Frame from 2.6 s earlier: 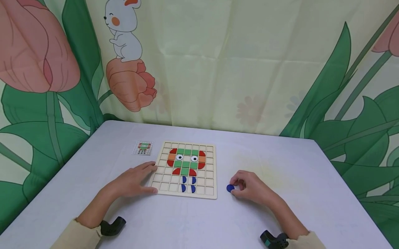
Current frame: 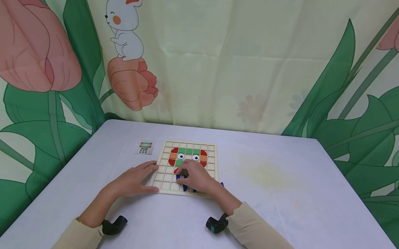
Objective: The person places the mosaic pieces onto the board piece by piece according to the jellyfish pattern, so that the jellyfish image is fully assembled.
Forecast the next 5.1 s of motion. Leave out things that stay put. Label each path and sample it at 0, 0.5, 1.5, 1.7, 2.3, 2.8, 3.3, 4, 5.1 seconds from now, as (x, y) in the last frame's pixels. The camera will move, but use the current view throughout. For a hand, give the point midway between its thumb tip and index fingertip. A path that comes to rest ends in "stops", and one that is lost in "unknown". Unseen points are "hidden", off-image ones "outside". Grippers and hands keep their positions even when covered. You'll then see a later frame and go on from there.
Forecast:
blue semicircle mosaic piece: (222, 185) (222, 185) (222, 185) (220, 185) (225, 186) (226, 182) (226, 182) (199, 181) (175, 186)
right hand: (178, 180) (180, 178) (219, 180) (222, 186) (227, 189) (227, 184) (226, 185) (201, 184) (175, 188)

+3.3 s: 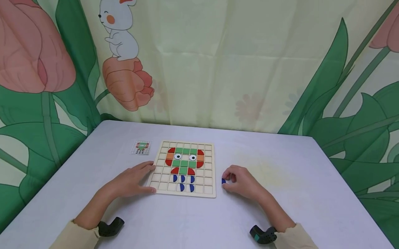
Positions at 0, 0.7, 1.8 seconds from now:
blue semicircle mosaic piece: (223, 181) (197, 181) (173, 185)
right hand: (224, 184) (198, 184) (173, 189)

